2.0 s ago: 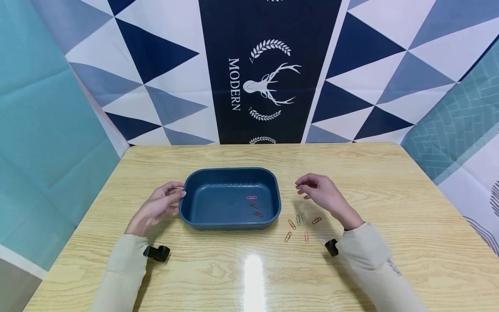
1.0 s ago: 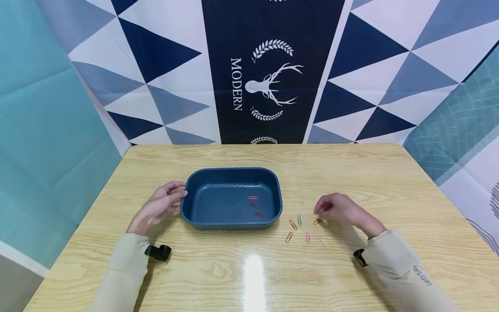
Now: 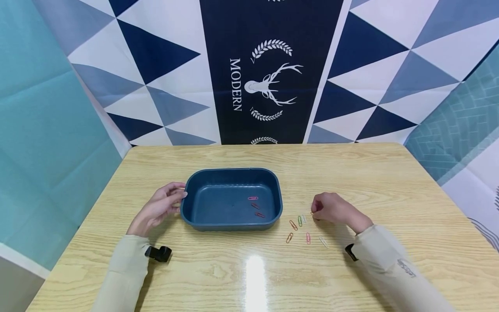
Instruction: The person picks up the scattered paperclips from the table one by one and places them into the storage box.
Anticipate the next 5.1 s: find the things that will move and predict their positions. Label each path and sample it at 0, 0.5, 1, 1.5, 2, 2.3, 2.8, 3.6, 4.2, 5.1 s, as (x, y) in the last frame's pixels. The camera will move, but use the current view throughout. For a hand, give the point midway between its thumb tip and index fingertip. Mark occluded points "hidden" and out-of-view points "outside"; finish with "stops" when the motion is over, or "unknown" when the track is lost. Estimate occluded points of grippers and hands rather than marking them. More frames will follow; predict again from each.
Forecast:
red paperclip: (313, 214) (313, 214) (313, 213) (308, 201) (313, 197) (312, 197) (313, 198) (311, 193) (303, 186) (279, 181)
right hand: (322, 215) (322, 215) (320, 212) (317, 202) (321, 198) (321, 199) (321, 200) (318, 195) (312, 187) (287, 180)

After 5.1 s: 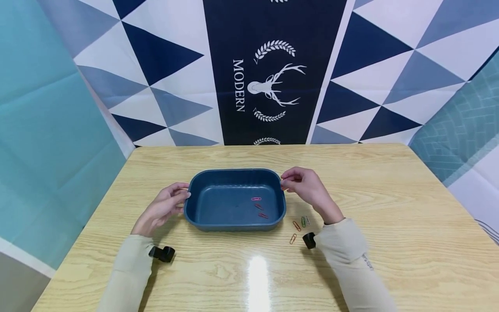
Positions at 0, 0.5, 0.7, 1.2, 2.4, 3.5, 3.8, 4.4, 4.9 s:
red paperclip: (282, 181) (266, 181) (264, 183) (267, 181) (261, 204) stops
right hand: (290, 180) (273, 182) (271, 183) (274, 182) (277, 179) (297, 180) (305, 185) (315, 209) (316, 216)

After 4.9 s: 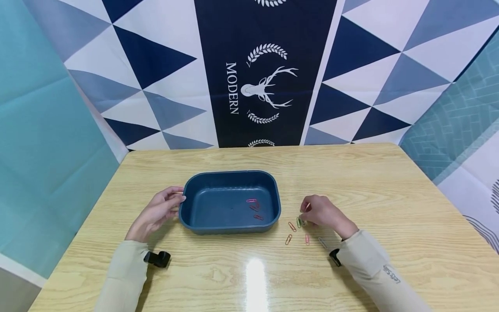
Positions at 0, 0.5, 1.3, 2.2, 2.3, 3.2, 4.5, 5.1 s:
white paperclip: (302, 221) (303, 221) (304, 221) (306, 221) (306, 220) (303, 208) (297, 197) (282, 190)
right hand: (310, 216) (312, 219) (318, 223) (316, 223) (315, 222) (311, 207) (306, 194) (290, 188)

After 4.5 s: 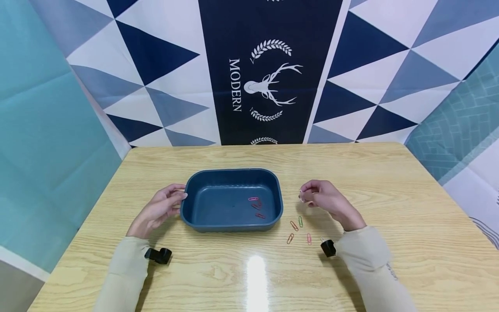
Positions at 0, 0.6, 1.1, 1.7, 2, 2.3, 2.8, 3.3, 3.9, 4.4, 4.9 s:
white paperclip: (300, 196) (285, 189) (269, 185) (253, 188) (251, 188) (250, 212) stops
right hand: (309, 193) (293, 188) (277, 184) (261, 187) (258, 188) (257, 187) (259, 186) (267, 183) (299, 189) (300, 197) (305, 210)

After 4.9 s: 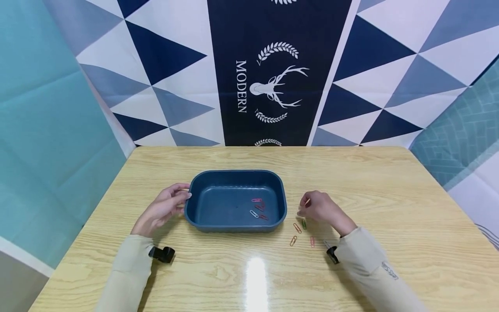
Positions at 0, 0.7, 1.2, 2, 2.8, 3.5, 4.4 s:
green paperclip: (303, 224) (303, 224) (301, 221) (305, 216) (308, 203) (302, 197) (270, 191)
right hand: (309, 212) (312, 224) (309, 221) (315, 213) (317, 201) (314, 191) (280, 185)

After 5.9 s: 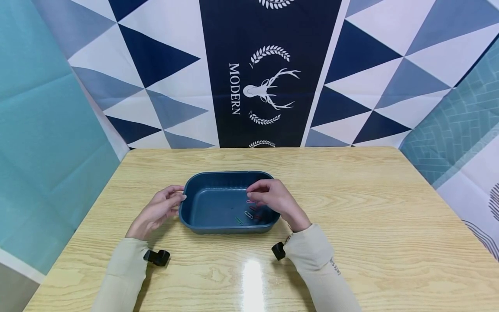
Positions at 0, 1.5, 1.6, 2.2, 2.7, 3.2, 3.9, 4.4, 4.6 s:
white paperclip: (321, 243) (321, 243) (321, 243) (320, 242) (318, 241) (319, 236) (310, 210) (292, 190) (285, 188)
right hand: (255, 193) (316, 207) (320, 215) (327, 243) (328, 244) (328, 238) (316, 210) (300, 190) (292, 185)

